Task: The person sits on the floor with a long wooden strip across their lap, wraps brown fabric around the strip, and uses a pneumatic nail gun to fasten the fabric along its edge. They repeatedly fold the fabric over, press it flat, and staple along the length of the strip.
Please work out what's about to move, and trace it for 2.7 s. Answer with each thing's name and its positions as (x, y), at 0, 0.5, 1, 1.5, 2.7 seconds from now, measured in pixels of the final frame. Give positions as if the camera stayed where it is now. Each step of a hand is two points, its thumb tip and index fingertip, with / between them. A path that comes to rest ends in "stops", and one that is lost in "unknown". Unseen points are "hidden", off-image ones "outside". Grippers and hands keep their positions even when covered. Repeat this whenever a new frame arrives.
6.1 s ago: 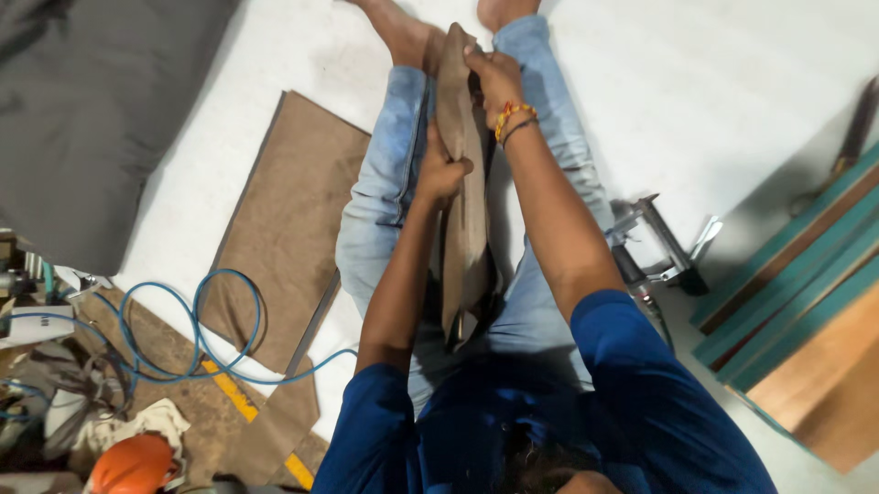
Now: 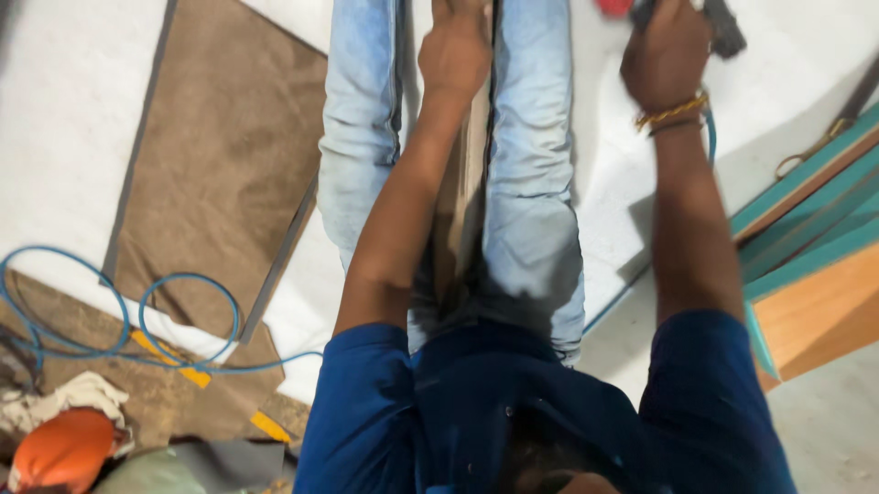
wooden strip wrapped in brown fabric: (467, 137) (457, 131) (424, 101) (426, 105) (454, 128)
gray and red pneumatic nail gun: (666, 16) (642, 83) stops
left hand: (480, 6)/outside (427, 54)/(453, 47) (435, 87)/(404, 33) (439, 75)/(416, 33) (455, 13)/outside
right hand: (648, 44)/(652, 12) (495, 38)/(496, 6) (694, 270)/(697, 261) (695, 308)/(704, 289) (480, 10)/(466, 30)

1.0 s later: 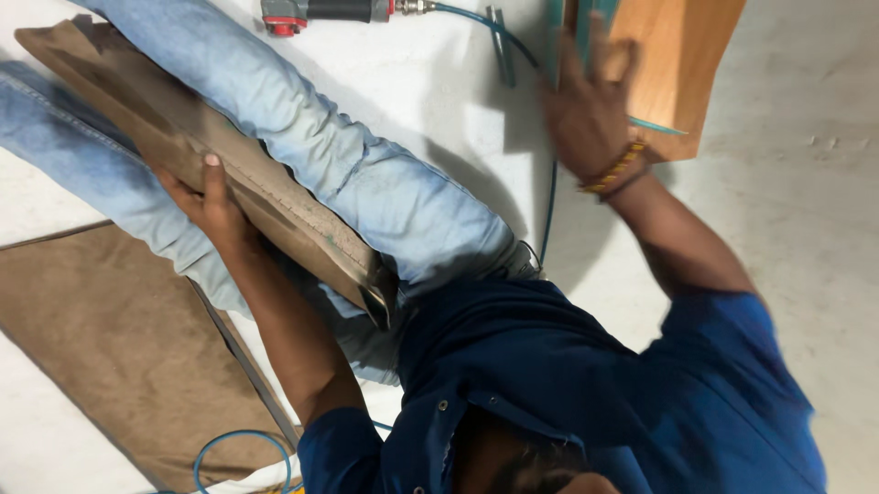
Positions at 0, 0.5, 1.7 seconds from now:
wooden strip wrapped in brown fabric: (220, 172) (227, 172) (254, 173)
left hand: (211, 156)/(147, 140) (204, 145)/(157, 129) (137, 100)/(113, 67)
right hand: (542, 100)/(539, 91) (569, 133)/(558, 113) (163, 70)/(183, 91)

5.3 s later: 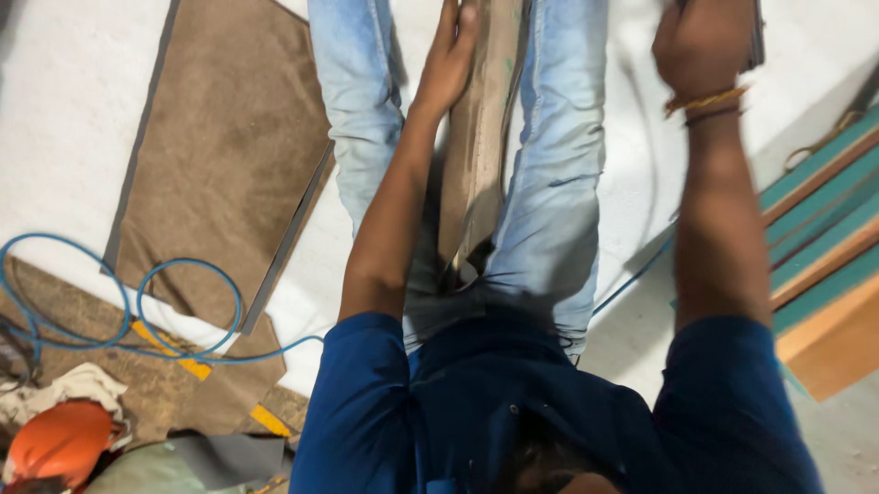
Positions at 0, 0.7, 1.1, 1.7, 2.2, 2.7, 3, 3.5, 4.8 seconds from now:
wooden strip wrapped in brown fabric: (481, 110) (484, 109) (482, 120) (482, 132) (481, 123) (469, 121) (467, 127) (468, 111) (469, 128)
gray and red pneumatic nail gun: (714, 21) (670, 67) (670, 67) (670, 67) (670, 67) (670, 67) (670, 67) (679, 71) hidden
left hand: (478, 4)/outside (510, 130)/(460, 51) (449, 54)/(447, 12) (508, 55)/(500, 5) (500, 35)/outside (463, 10)/outside (479, 44)/outside (446, 36)/outside (464, 54)/(444, 38)
right hand: (679, 26)/outside (510, 15)/(508, 49) (521, 3)/(508, 49) (517, 30)/(499, 49) (515, 33)/(496, 59) (503, 30)/(481, 47) (478, 37)/(470, 50) (637, 69)/(663, 53) unknown

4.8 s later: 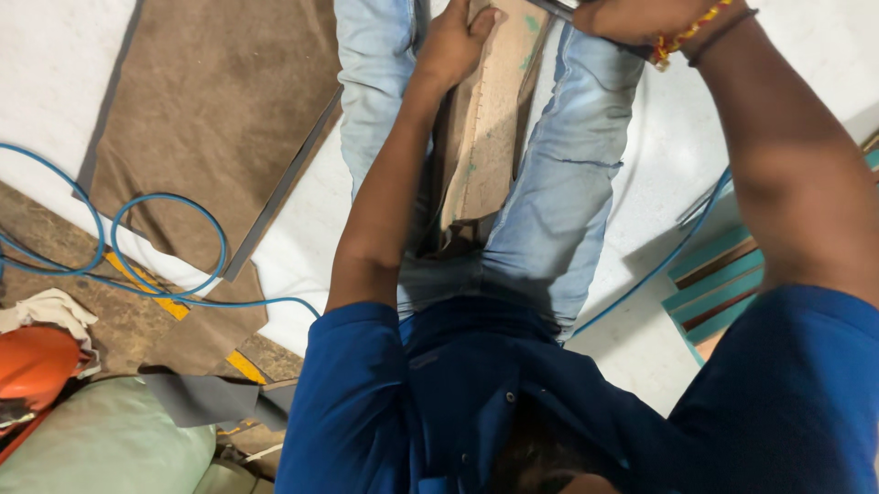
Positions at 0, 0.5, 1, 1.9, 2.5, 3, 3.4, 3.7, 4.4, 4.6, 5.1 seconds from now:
wooden strip wrapped in brown fabric: (492, 89) (495, 83) (499, 76) (524, 77) (518, 86) (503, 87) (496, 94) stops
gray and red pneumatic nail gun: hidden (540, 20) (654, 5) (704, 78) (704, 78) (704, 78) (704, 78) (704, 78) (703, 79) (703, 80) (593, 79)

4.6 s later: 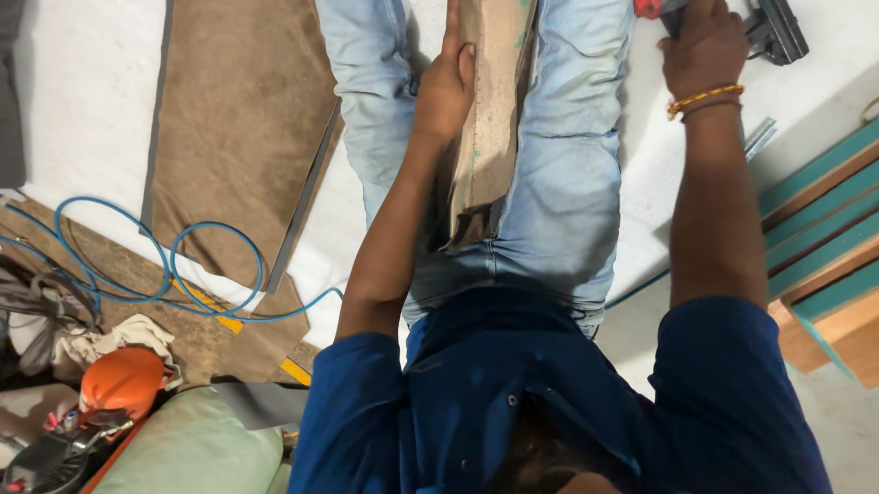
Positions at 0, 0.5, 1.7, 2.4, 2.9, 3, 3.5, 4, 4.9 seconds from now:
wooden strip wrapped in brown fabric: (494, 75) (489, 77) (497, 77) (504, 65) (513, 70) (509, 74) (508, 60) (514, 89) (476, 148)
gray and red pneumatic nail gun: (714, 21) (558, 43) (533, 49) (707, 55) stops
left hand: (468, 50)/outside (475, 52)/outside (496, 64)/outside (467, 108)/(480, 63) (484, 89)/(488, 45) (471, 82)/(484, 45) (469, 105)/(484, 73) (474, 190)/(482, 127) (503, 250)/(443, 208)
right hand: (670, 41)/(697, 3) (569, 53)/(565, 9) (547, 64)/(558, 24) (654, 62)/(660, 55) (520, 89)/(524, 113) (518, 90)/(523, 117) (524, 143)/(517, 114) (546, 151)/(533, 119) (469, 271)/(516, 274)

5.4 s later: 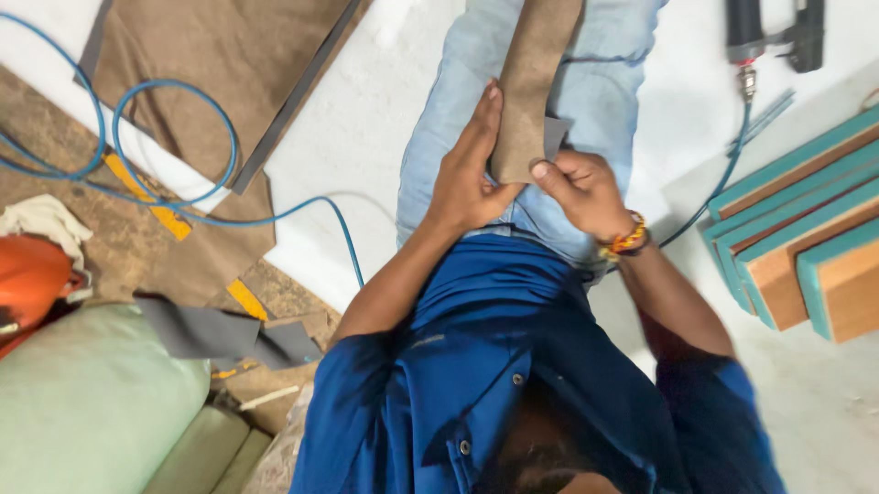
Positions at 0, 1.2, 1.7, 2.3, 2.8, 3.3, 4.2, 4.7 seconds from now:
wooden strip wrapped in brown fabric: (543, 34) (516, 44) (515, 48) (523, 46) (522, 21) (521, 30) (520, 27) (523, 19)
gray and red pneumatic nail gun: (766, 21) (766, 21) (766, 21) (769, 7) outside (572, 158) (556, 167) (788, 45)
left hand: (522, 175)/(492, 88) (480, 158)/(446, 108) (491, 161)/(450, 108) (507, 152)/(467, 96) (489, 130)/(448, 75) (503, 136)/(460, 73) (510, 144)/(450, 80) (525, 133)/(467, 76)
right hand: (535, 165)/(539, 184) (514, 129)/(506, 137) (519, 150)/(531, 151) (724, 16)/outside (790, 17)/outside (588, 194)/(593, 173) (570, 200)/(572, 183) (742, 93)/(821, 24)

